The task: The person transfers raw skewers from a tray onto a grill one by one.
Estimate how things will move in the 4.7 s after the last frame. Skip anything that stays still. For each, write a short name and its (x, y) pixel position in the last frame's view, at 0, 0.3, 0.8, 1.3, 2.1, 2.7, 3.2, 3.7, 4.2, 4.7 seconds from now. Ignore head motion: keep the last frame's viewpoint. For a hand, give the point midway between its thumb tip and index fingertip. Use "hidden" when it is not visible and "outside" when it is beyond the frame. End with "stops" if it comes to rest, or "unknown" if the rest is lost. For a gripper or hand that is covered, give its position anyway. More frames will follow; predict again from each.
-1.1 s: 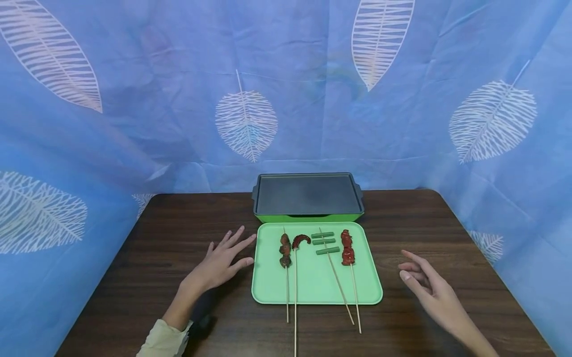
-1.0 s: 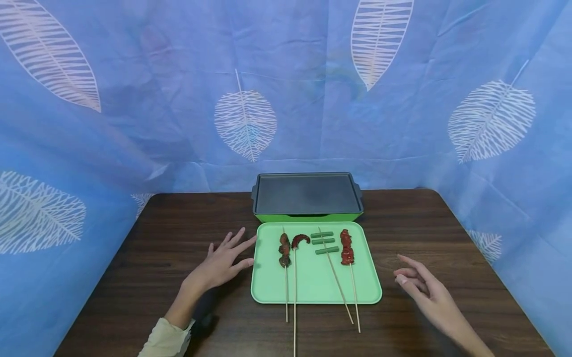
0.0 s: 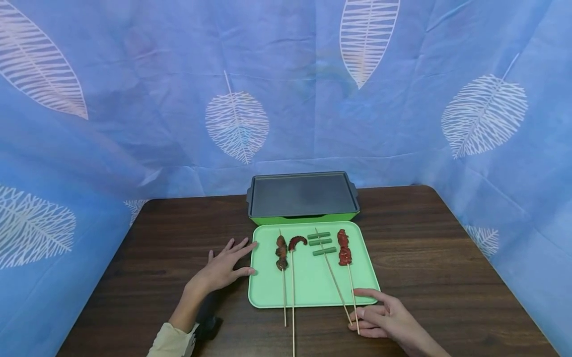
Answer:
red meat skewer: (348, 266) (349, 266) (351, 266) (348, 263) (324, 232) (292, 205) (273, 200) stops
right hand: (363, 301) (362, 301) (367, 304) (366, 301) (340, 271) (305, 239) (282, 227) (279, 227) (303, 240) (335, 271)

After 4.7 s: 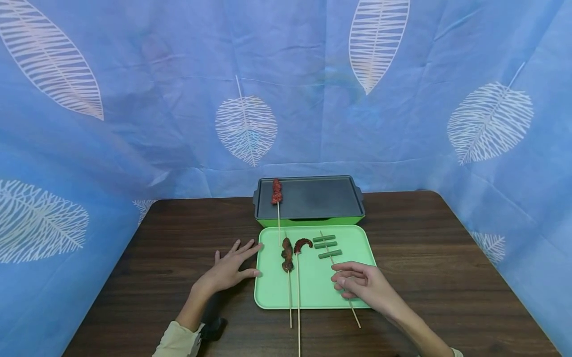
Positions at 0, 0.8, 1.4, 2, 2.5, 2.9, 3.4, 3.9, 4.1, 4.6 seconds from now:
green bean skewer: (332, 260) (332, 258) (331, 259) (332, 251) (323, 227) (315, 211) (304, 199) stops
right hand: (342, 274) (356, 303) (348, 295) (348, 293) (338, 272) (327, 249) (315, 228) (315, 227) (322, 230) (336, 273)

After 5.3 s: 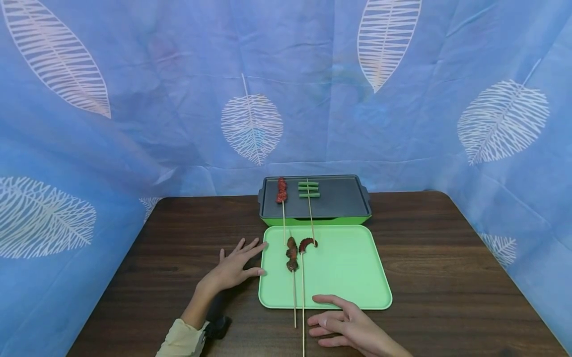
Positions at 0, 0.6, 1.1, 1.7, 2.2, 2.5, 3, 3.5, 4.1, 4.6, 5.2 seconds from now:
curved octopus tentacle skewer: (303, 261) (305, 260) (322, 263) (332, 231) (337, 207) (337, 196) (333, 193) stops
right hand: (323, 308) (315, 309) (335, 313) (344, 286) (348, 254) (348, 239) (344, 226) (347, 228) (364, 259) (344, 290) (311, 292)

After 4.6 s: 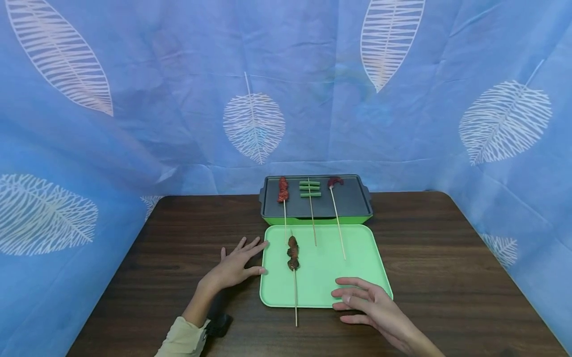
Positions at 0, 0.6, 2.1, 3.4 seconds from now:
brown meat skewer: (294, 265) (294, 265) (299, 254) hidden
right hand: (346, 289) (312, 291) (308, 286) unknown

